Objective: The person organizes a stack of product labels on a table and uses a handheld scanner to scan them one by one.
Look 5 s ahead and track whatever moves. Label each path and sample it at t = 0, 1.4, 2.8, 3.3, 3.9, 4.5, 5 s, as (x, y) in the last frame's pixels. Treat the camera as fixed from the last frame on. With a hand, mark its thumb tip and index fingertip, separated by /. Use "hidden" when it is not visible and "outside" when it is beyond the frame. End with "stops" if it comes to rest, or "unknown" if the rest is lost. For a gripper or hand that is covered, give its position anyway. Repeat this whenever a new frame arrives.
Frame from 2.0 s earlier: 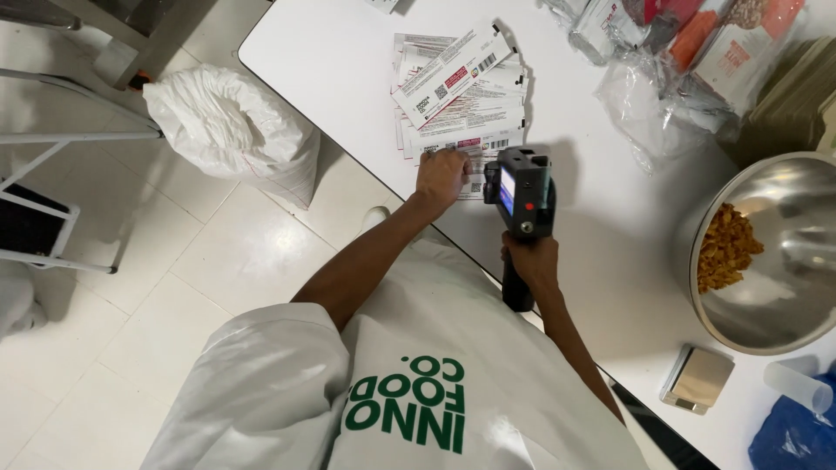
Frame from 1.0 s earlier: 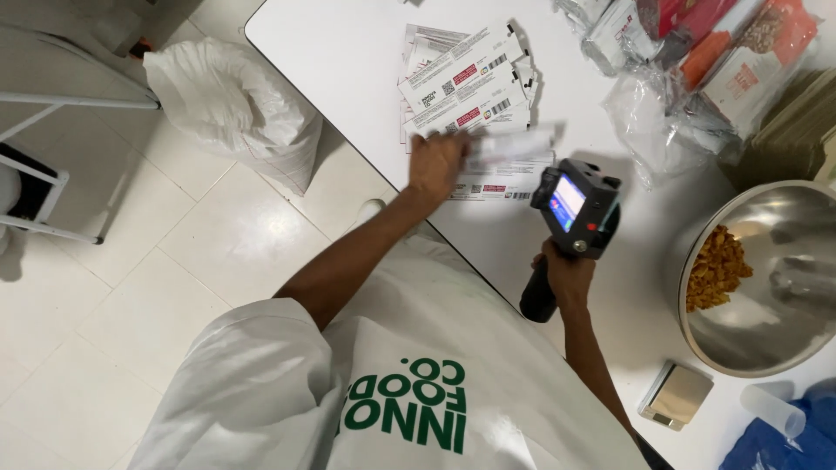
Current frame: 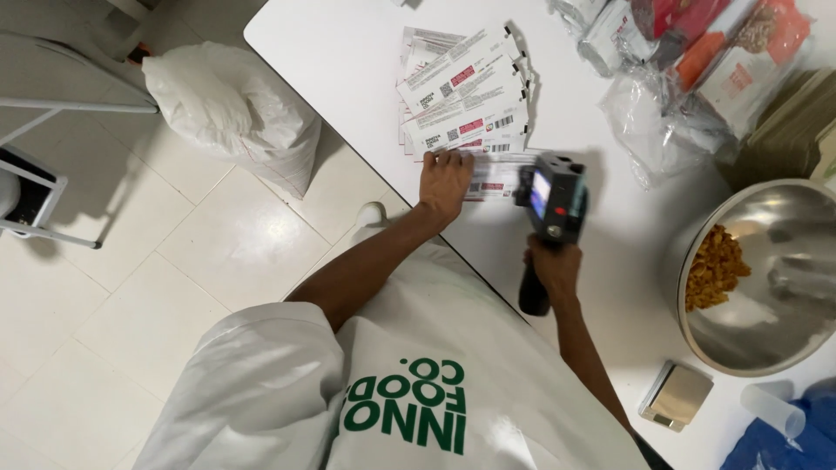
black handheld scanner with screen: (554, 206) (570, 207) (594, 230) (585, 239) (528, 200) (525, 201) (521, 190)
neat stack of white labels: (490, 178) (494, 174) (488, 170) (492, 165) (479, 163) stops
left hand: (461, 169)/(467, 162) (454, 155)/(459, 139) (482, 208)/(492, 166) (465, 171)/(482, 141) (455, 166)/(456, 156) (454, 164)/(456, 151) (462, 161)/(468, 139)
right hand: (523, 239)/(529, 245) (531, 239)/(539, 246) (554, 255)/(557, 250) (544, 261)/(547, 260) (499, 233)/(499, 243) (496, 234)/(495, 244) (493, 223)/(494, 229)

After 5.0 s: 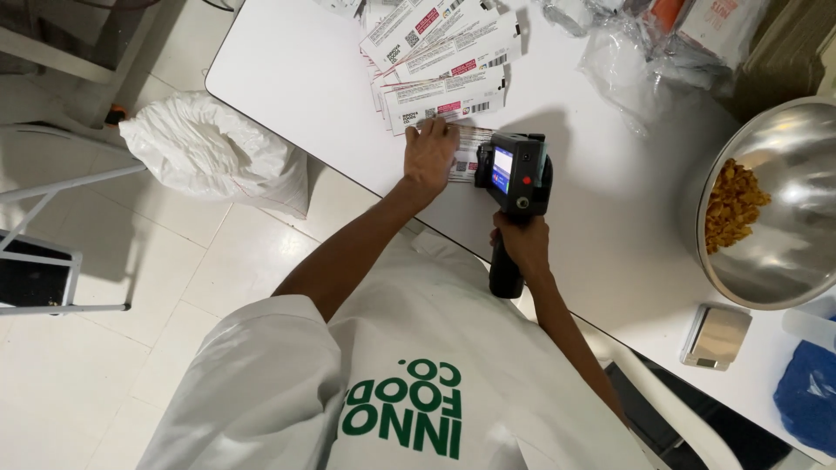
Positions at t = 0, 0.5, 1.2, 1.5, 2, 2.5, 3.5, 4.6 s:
black handheld scanner with screen: (517, 180) (525, 183) (518, 180) (564, 187) (567, 188) (558, 185) (516, 179) (511, 173)
left hand: (452, 160)/(453, 138) (447, 157)/(444, 135) (443, 164)/(446, 146) (431, 145)/(435, 137) (442, 154)/(445, 141) (444, 167)/(447, 157) (447, 165)/(453, 149) (449, 163)/(454, 140)
right hand: (496, 220)/(499, 225) (503, 222)/(505, 228) (495, 222)/(499, 229) (521, 225)/(529, 230) (519, 224)/(531, 225) (520, 223)/(529, 226) (497, 219)/(499, 226) (494, 215)/(498, 222)

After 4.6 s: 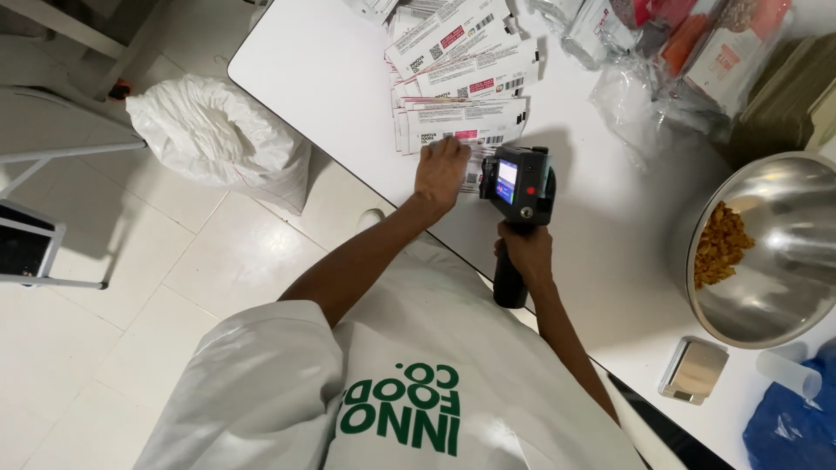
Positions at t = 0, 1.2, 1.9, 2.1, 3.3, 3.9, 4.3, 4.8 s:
black handheld scanner with screen: (520, 191) (551, 202) (573, 206) (534, 196) (527, 197) (526, 193) (542, 194) (557, 196)
left hand: (459, 174)/(466, 153) (456, 180)/(460, 170) (443, 157)/(449, 133) (450, 170)/(456, 142) (456, 173)/(465, 161) (457, 180)/(463, 164) (456, 163)/(460, 150) (451, 160)/(453, 139)
right hand: (499, 229)/(502, 236) (519, 237)/(525, 239) (533, 241)/(538, 248) (509, 236)/(513, 243) (510, 235)/(512, 239) (510, 232)/(512, 236) (517, 236)/(521, 242) (530, 235)/(536, 239)

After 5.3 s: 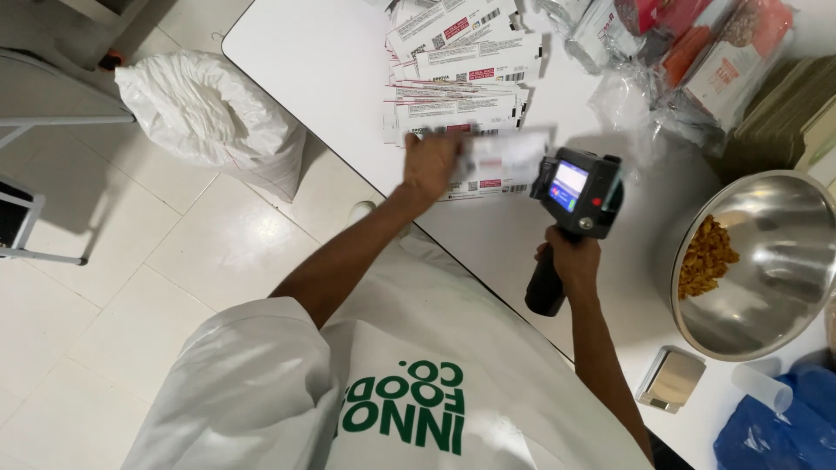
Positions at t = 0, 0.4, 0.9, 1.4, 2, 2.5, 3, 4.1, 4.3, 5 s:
black handheld scanner with screen: (579, 198) (546, 192) (529, 204) (580, 207) (547, 195) (532, 196) (516, 192) (519, 201) (541, 202) (562, 201)
neat stack of white labels: (483, 179) (478, 175) (466, 185) (479, 182) (474, 180) (472, 182) (466, 181) (466, 191) (477, 191) (480, 191)
left hand: (453, 165)/(457, 156) (450, 183)/(455, 173) (437, 174)/(434, 146) (435, 190)/(444, 174) (440, 186)/(444, 173) (439, 189)/(446, 177) (448, 187)/(451, 170) (453, 193)/(455, 169) (452, 192)/(458, 181) (450, 201)/(455, 187)
right hand: (532, 235)/(542, 240) (523, 232)/(530, 233) (507, 244)/(512, 250) (547, 241)/(551, 243) (523, 236)/(528, 239) (514, 236)/(520, 240) (503, 238)/(511, 234) (508, 244)/(511, 245) (523, 242)/(530, 241) (538, 239)/(546, 239)

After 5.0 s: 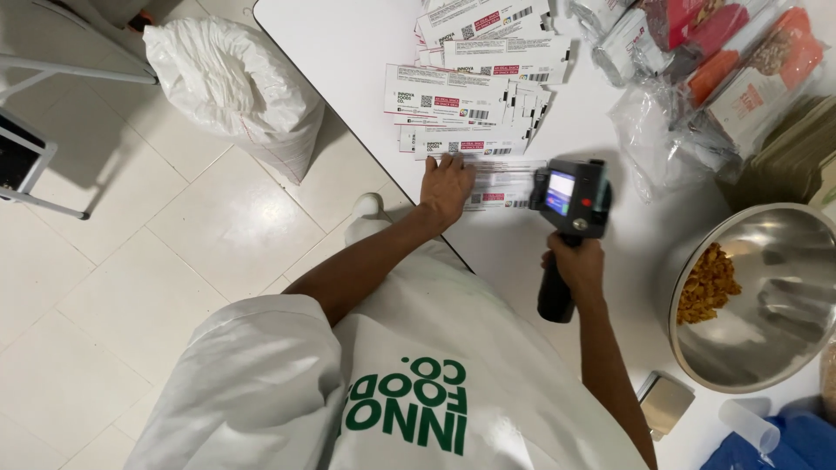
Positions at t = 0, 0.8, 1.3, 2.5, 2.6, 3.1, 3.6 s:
black handheld scanner with screen: (571, 205) (582, 205) (567, 201) (526, 207) (541, 208) (529, 211) (618, 215)
right hand: (542, 240)/(550, 241) (555, 238)/(557, 235) (538, 242)/(534, 234) (513, 247)/(515, 251) (522, 248)/(526, 250) (513, 252)/(518, 256) (579, 236)/(581, 235)

